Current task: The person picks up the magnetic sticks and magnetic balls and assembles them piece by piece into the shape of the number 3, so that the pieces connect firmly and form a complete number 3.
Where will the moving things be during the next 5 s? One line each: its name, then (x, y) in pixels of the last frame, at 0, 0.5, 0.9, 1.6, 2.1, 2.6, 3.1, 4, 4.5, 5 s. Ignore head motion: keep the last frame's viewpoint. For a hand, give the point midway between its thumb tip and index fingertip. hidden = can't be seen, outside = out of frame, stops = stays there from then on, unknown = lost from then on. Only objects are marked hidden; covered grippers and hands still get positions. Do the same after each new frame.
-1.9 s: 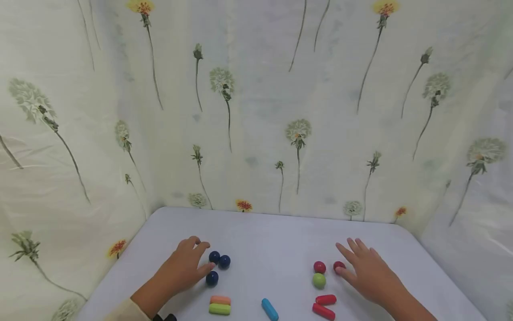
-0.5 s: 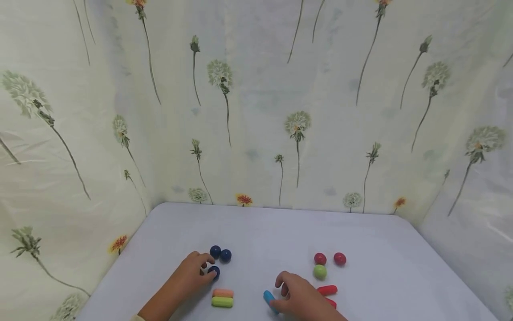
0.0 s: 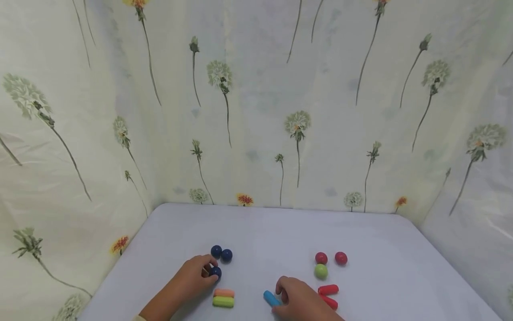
dark blue magnetic ball: (215, 273) (215, 273) (215, 273) (216, 274) (219, 275) (226, 279) (233, 280) (248, 272) (253, 272) (255, 273)
light blue magnetic stick: (273, 300) (273, 300) (275, 284) (271, 272) stops
left hand: (230, 269) (230, 270) (230, 270) (230, 270) (233, 272) (241, 276) (247, 275) (263, 267) stops
right hand: (283, 298) (284, 297) (286, 282) (282, 269) stops

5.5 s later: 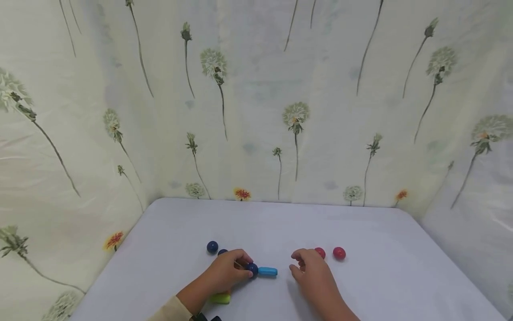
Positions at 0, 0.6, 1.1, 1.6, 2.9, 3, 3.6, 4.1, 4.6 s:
green magnetic ball: (319, 266) (319, 266) (320, 266) (322, 269) (285, 273) stops
right hand: (300, 260) (322, 258) (327, 263) (328, 265) (293, 269) (293, 268) (295, 265) (314, 269) (329, 279)

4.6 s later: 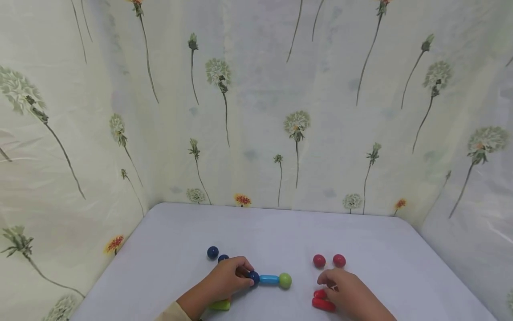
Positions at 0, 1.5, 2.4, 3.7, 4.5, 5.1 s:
red magnetic stick: (322, 294) (320, 290) (303, 273) (282, 261) stops
right hand: (329, 286) (326, 288) (312, 272) (292, 258) stops

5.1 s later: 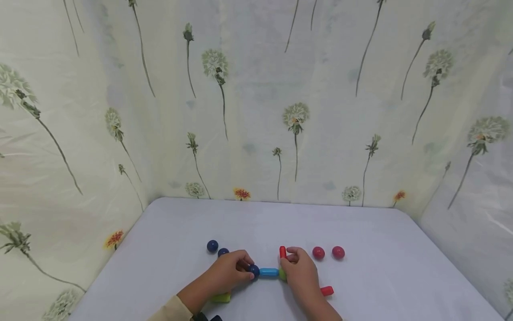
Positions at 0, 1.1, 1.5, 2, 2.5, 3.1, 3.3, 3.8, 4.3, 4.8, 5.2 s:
red magnetic ball: (318, 252) (318, 252) (318, 252) (318, 252) (317, 252) (315, 253) (314, 254) (303, 253) (293, 247) (287, 245) (284, 247)
left hand: (264, 268) (284, 270) (285, 271) (285, 271) (286, 271) (293, 271) stops
right hand: (293, 252) (293, 251) (296, 250) (319, 241) (324, 247) (323, 249) (322, 250) (310, 248) (302, 243) (296, 241) (294, 243)

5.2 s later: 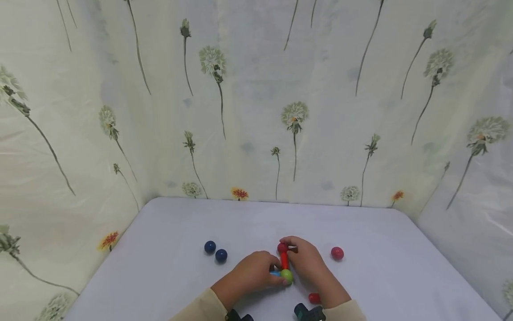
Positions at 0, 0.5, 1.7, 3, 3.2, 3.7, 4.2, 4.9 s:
red magnetic stick: (316, 299) (316, 299) (319, 298) (308, 265) (305, 259) (295, 243) (291, 234) (285, 233)
right hand: (293, 244) (294, 243) (323, 293) (317, 265) (314, 258) (305, 243) (301, 233) (294, 232)

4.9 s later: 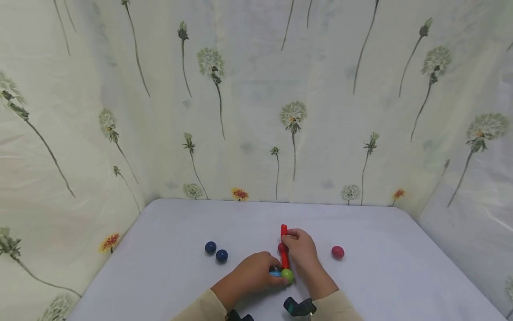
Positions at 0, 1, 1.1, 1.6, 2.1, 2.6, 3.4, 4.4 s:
red magnetic ball: (337, 252) (337, 252) (337, 252) (337, 252) (337, 252) (337, 251) (336, 249) (323, 245)
right hand: (294, 231) (294, 234) (294, 234) (294, 234) (296, 232) (317, 224) (339, 241) (330, 242)

